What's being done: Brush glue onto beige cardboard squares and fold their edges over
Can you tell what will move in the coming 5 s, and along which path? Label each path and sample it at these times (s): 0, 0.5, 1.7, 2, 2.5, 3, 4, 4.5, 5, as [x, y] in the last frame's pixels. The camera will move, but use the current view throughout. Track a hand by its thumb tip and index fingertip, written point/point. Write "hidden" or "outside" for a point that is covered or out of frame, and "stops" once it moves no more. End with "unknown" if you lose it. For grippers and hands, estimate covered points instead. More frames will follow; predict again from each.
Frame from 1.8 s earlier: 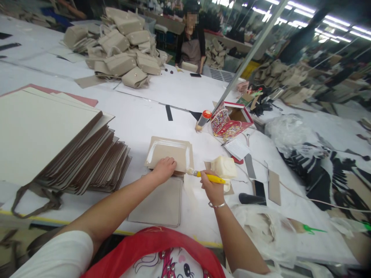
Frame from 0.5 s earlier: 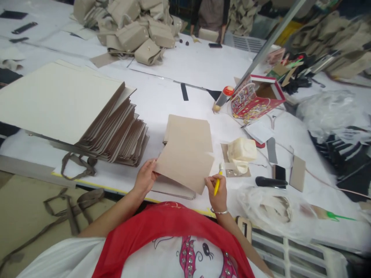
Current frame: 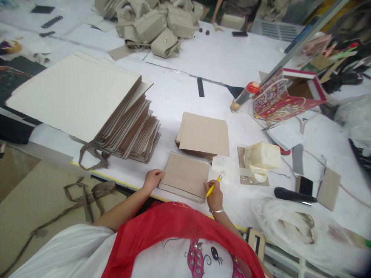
yellow-handled glue brush: [214, 186] [211, 181] [210, 180] [210, 180] [211, 180] [227, 182] [236, 182] [227, 176] [231, 179]
left hand: [164, 173]/[164, 175] [165, 171]/[164, 174] [164, 172]/[163, 173] [165, 172]/[163, 173] [165, 172]/[163, 173] [173, 175]/[175, 171] [182, 184]/[186, 178] [183, 184]/[187, 178] [202, 185]/[201, 173]
right hand: [206, 183]/[209, 183] [205, 179]/[207, 179] [203, 180]/[206, 178] [203, 180]/[207, 177] [205, 180]/[208, 178] [219, 179]/[223, 174] [235, 178]/[232, 174] [226, 177]/[224, 173] [225, 177]/[224, 176]

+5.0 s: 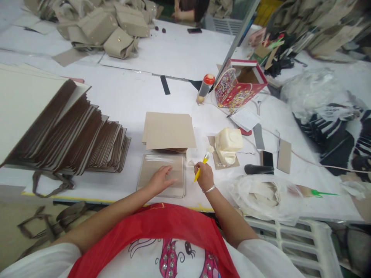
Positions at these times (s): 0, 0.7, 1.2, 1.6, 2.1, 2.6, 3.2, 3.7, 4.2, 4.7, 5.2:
yellow-handled glue brush: [202, 167] [184, 180] [185, 167] [182, 160] [182, 158] [193, 161] [181, 162] [128, 160] [190, 186] [188, 176] [176, 122]
cream rectangular panel: [24, 102] [24, 102] [24, 102] [24, 102] [24, 102] [24, 102] outside [60, 160] [158, 182] [160, 175] [160, 176]
narrow cream strip: [191, 162] [165, 179] [160, 161] [160, 158] [160, 158] [163, 159] [145, 164] hidden hidden hidden hidden
left hand: [175, 179]/[173, 168] [156, 176]/[157, 178] [145, 163]/[144, 167] [146, 159]/[144, 163] [146, 159]/[145, 162] [142, 160]/[140, 162] outside [85, 215]/[92, 205] [134, 187]/[134, 191] [138, 176]/[136, 174] [173, 149]/[178, 142]
right hand: [196, 166]/[196, 166] [174, 182]/[177, 179] [177, 165]/[182, 164] [175, 159]/[180, 157] [175, 159]/[180, 157] [184, 161]/[190, 156] [166, 165]/[171, 156] [107, 168]/[118, 157] [180, 187]/[185, 186] [181, 177]/[185, 174] [176, 116]/[173, 121]

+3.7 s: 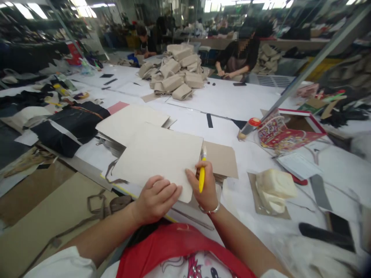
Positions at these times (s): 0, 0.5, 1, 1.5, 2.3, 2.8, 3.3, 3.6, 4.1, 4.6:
yellow-handled glue brush: [202, 170] [230, 216] [225, 206] [229, 152] [237, 149] [236, 190] [269, 199] [261, 192] [247, 184] [244, 181]
cream rectangular panel: [159, 159] [198, 200] [197, 195] stops
left hand: [172, 197]/[181, 191] [179, 197]/[176, 200] [178, 189]/[175, 187] [217, 174]/[222, 169] [212, 171]/[213, 168] [213, 172]/[214, 167] [213, 172]/[214, 165] [215, 173]/[216, 165] [217, 173]/[214, 166] [217, 167]/[215, 165]
right hand: [188, 171]/[196, 166] [220, 213]/[224, 214] [218, 204]/[222, 204] [230, 148]/[224, 151] [235, 145]/[234, 150] [232, 189]/[230, 182] [264, 194]/[264, 187] [256, 188]/[254, 186] [237, 182]/[242, 181] [233, 179]/[240, 178]

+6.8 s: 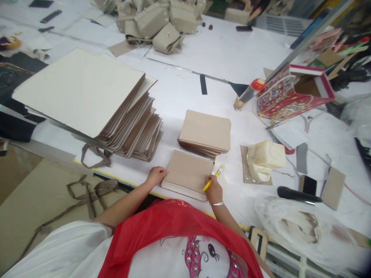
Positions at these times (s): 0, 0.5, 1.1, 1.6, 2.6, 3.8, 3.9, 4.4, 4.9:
yellow-handled glue brush: [212, 179] [212, 180] [211, 178] [211, 178] [218, 175] [202, 185] [202, 185] [201, 184] [205, 174]
left hand: [168, 171]/[166, 176] [169, 172]/[166, 176] [171, 172]/[166, 176] [170, 172]/[166, 175] [181, 180]/[183, 176] [177, 186]/[180, 182] [176, 185]/[179, 182] [182, 188]/[183, 181] [184, 189]/[189, 183]
right hand: [207, 179]/[208, 179] [207, 179]/[208, 177] [208, 179]/[209, 177] [207, 180]/[208, 177] [211, 179]/[216, 175] [198, 192]/[198, 190] [198, 192]/[199, 190] [200, 192]/[199, 190] [204, 171]/[199, 168]

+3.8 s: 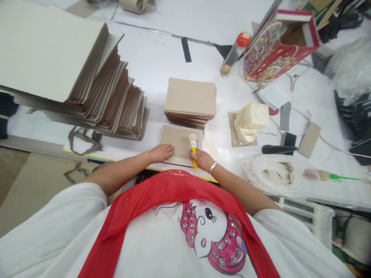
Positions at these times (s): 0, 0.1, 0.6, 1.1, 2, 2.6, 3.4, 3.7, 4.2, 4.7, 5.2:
yellow-handled glue brush: [194, 151] [193, 152] [193, 152] [194, 138] [230, 144] [217, 146] [219, 153] [210, 145] [204, 136] stops
narrow cream strip: hidden hidden hidden hidden [213, 138] [212, 136] [197, 141] [187, 140] [182, 131] stops
left hand: [171, 156]/[173, 153] [170, 156]/[173, 153] [175, 157]/[176, 152] [177, 157]/[182, 152] [178, 158]/[183, 153] [184, 157]/[184, 153] [197, 141]/[194, 141] [180, 137]/[178, 138] [170, 129]/[168, 132] stops
right hand: [190, 158]/[191, 157] [191, 158]/[191, 157] [192, 158]/[192, 157] [191, 135]/[188, 135] [227, 140]/[225, 138] [217, 148]/[215, 146] [209, 157]/[214, 153] [205, 144]/[206, 145] [197, 136]/[201, 135] stops

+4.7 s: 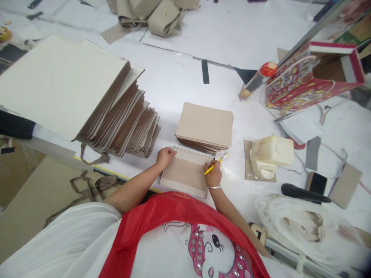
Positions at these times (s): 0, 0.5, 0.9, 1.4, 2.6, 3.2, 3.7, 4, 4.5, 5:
yellow-handled glue brush: [214, 164] [214, 165] [215, 165] [238, 180] [182, 169] [209, 185] [232, 180] [269, 142] [202, 103] [250, 118]
cream rectangular panel: [61, 82] [61, 82] [61, 82] [61, 82] [85, 155] [186, 177] [189, 173] [189, 177] stops
left hand: [175, 152]/[173, 155] [176, 152]/[172, 155] [175, 152]/[171, 153] [203, 177]/[210, 168] [123, 209]/[137, 205] [168, 196]/[169, 194] [171, 190]/[174, 186] [203, 164]/[212, 156] [213, 157]/[215, 137] [213, 158]/[216, 138]
right hand: [207, 164]/[211, 162] [207, 164]/[210, 161] [208, 164]/[212, 160] [233, 176]/[234, 173] [157, 179]/[170, 168] [205, 184]/[206, 184] [225, 179]/[232, 172] [267, 137]/[253, 135] [198, 102]/[199, 106] [245, 118]/[243, 117]

